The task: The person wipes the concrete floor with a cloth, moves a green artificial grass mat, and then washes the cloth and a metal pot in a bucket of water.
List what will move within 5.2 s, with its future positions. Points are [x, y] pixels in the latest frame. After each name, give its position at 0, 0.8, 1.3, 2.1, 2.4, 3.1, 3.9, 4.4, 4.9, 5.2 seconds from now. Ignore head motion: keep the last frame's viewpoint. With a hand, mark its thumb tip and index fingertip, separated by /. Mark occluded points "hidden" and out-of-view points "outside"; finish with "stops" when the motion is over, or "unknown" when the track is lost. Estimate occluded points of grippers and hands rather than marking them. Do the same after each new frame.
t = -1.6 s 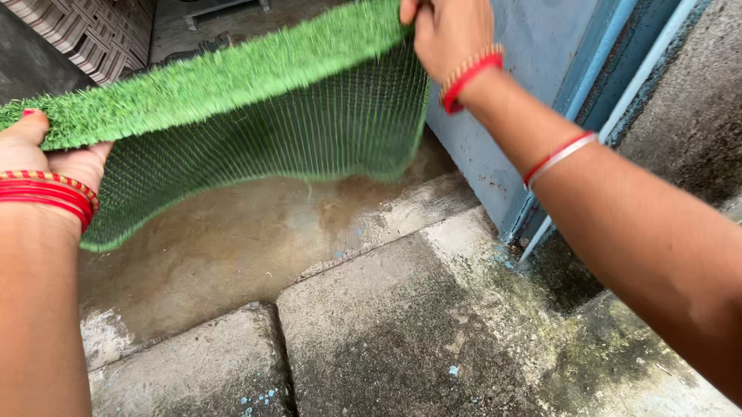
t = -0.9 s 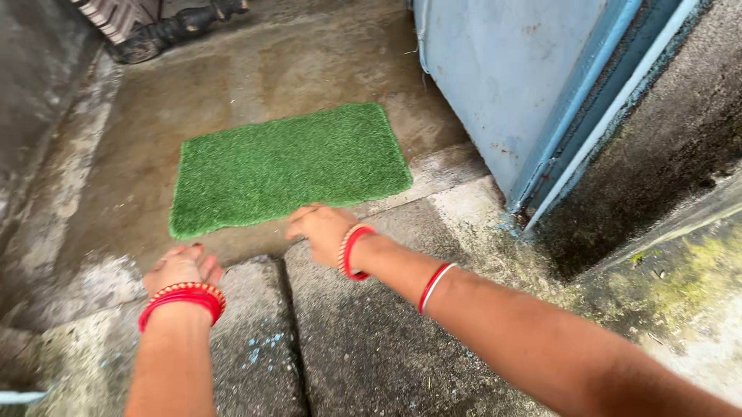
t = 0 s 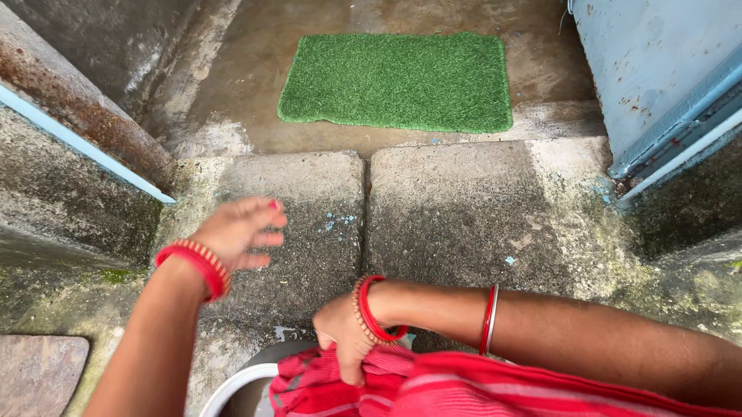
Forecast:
red striped towel: [429, 388] outside outside outside hidden hidden hidden hidden hidden hidden
round metal pot: [246, 388] [246, 388] [246, 388] [246, 388] [251, 410] outside outside outside outside outside
teal and beige cleaning rag: hidden [345, 337] [345, 337] [345, 337] [345, 337] outside outside outside outside outside
left hand: [277, 208]/[280, 208] outside/[2, 291] outside outside [99, 331]/[117, 319] outside outside outside outside/[263, 415] [277, 408]/[281, 381]
right hand: [364, 380]/[361, 353] [46, 318]/[78, 275] outside outside outside [325, 400]/[292, 349] [240, 383]/[210, 359] outside/[205, 416] outside outside

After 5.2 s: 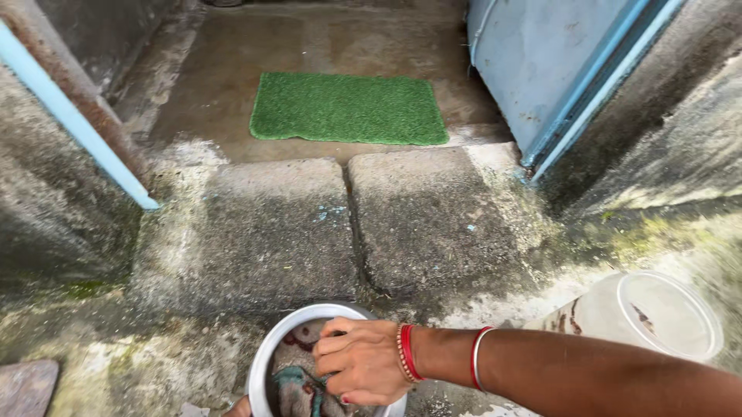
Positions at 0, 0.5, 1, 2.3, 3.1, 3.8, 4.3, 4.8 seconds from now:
round metal pot: [319, 368] [329, 394] outside outside outside outside stops
teal and beige cleaning rag: [301, 376] [337, 392] outside outside outside outside outside outside
clear plastic jar: [632, 319] [632, 319] [632, 319] [632, 319] [632, 319] [632, 319] [625, 351] outside
left hand: [290, 388]/[286, 368] outside/[272, 414] outside outside outside outside [598, 304]/[610, 231] unknown
right hand: [348, 400]/[341, 386] [376, 345]/[372, 327] outside outside outside outside outside outside

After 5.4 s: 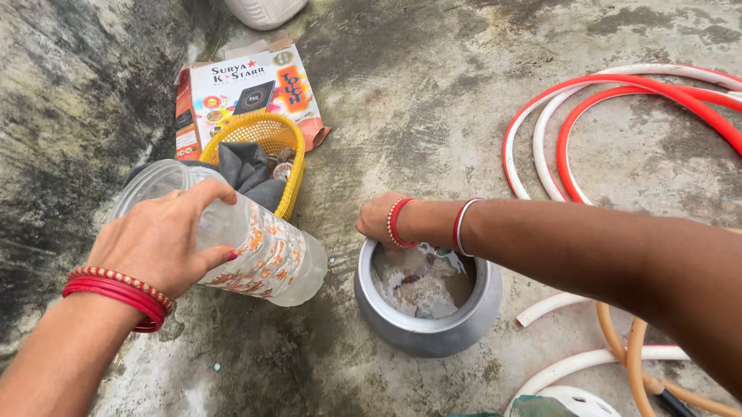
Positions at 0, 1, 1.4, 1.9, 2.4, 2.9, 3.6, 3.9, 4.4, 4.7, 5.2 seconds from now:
round metal pot: [427, 290] [543, 31] [538, 31] outside [531, 20] [531, 15] outside outside outside stops
teal and beige cleaning rag: [423, 281] [542, 33] [537, 29] outside [545, 20] [548, 17] outside outside outside outside outside
clear plastic jar: [226, 235] outside outside outside outside outside outside outside outside outside outside
left hand: [234, 255]/[226, 202] [407, 26]/outside [427, 12]/outside outside outside outside outside outside outside outside outside
right hand: [400, 246]/[385, 229] [578, 43]/[588, 50] [582, 31]/[596, 30] [498, 39]/[520, 25] [525, 76]/[521, 55] [523, 71]/[525, 50] outside outside outside outside outside

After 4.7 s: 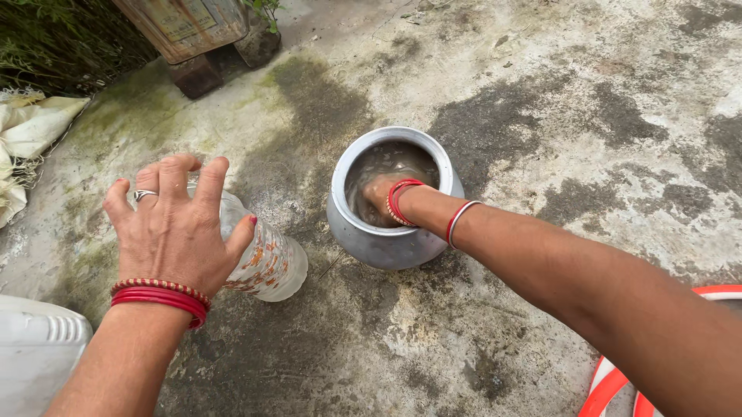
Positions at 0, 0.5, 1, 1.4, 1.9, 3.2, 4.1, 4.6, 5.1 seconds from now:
round metal pot: [392, 198] [392, 198] [392, 198] [392, 198] [392, 198] [392, 198] [397, 254] [405, 33] [367, 38]
teal and beige cleaning rag: [377, 195] [386, 195] [386, 176] [339, 117] [366, 96] [307, 93] [283, 99] stops
left hand: [251, 220]/[218, 163] [343, 167]/[313, 128] [335, 117]/[374, 134] [290, 83]/[330, 83] [342, 49]/[345, 54] [254, 74]/[285, 89] [323, 197]/[362, 206] [269, 61]/[340, 79] outside
right hand: [381, 211]/[380, 201] [401, 221]/[395, 202] [379, 151]/[380, 139] [342, 101]/[330, 74] [368, 45]/[357, 66] [306, 95]/[341, 68] [422, 308]/[417, 285] outside unknown

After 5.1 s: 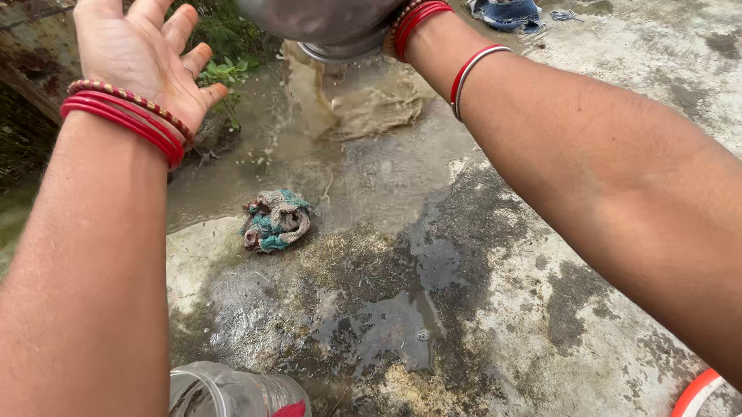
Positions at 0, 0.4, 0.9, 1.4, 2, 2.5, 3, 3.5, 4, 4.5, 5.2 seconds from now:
round metal pot: [355, 154] [323, 159] [353, 230] [358, 223] [358, 223] [358, 223] [358, 223] [358, 223] [358, 223] [358, 223] [348, 228]
teal and beige cleaning rag: [277, 220] [277, 220] [277, 220] [277, 220] [277, 220] [277, 220] [277, 220] [277, 220] [280, 217] [287, 181] [316, 213]
clear plastic jar: [232, 394] [232, 394] outside outside [475, 324] [442, 274] [332, 82] [451, 112] [480, 153] [479, 141] [479, 141]
left hand: outside [217, 286]/[161, 338] [233, 373]/[218, 399] [258, 348]/[250, 351] [362, 186]/[371, 188] [362, 191]/[366, 189] [287, 184]/[290, 174] [297, 257]/[289, 234] [291, 263]/[287, 253] [244, 161]/[249, 158] [317, 232]/[300, 221]

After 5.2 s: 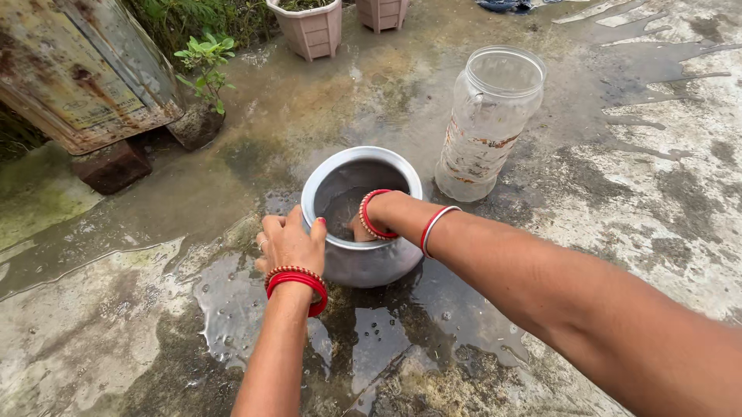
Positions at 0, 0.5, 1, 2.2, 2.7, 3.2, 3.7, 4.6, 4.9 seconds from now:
round metal pot: [362, 217] [362, 219] [390, 214] [390, 214] [390, 214] [390, 214] [351, 202] [313, 163] [324, 175]
teal and beige cleaning rag: [336, 198] [343, 217] [353, 152] [361, 101] [353, 168] [333, 168] [147, 215] outside outside
left hand: [321, 223]/[301, 211] [327, 229]/[306, 213] [296, 159]/[311, 161] [266, 121]/[300, 113] [251, 83]/[297, 94] [284, 132]/[318, 116] [56, 225]/[97, 186] [8, 164]/[4, 163] [23, 108]/outside
right hand: [369, 240]/[347, 225] [361, 226]/[355, 205] [323, 143]/[315, 137] [290, 110]/[309, 112] [272, 180]/[266, 136] [252, 107]/[265, 119] [338, 179]/[353, 190] [290, 206]/[299, 173] [312, 225]/[315, 195]

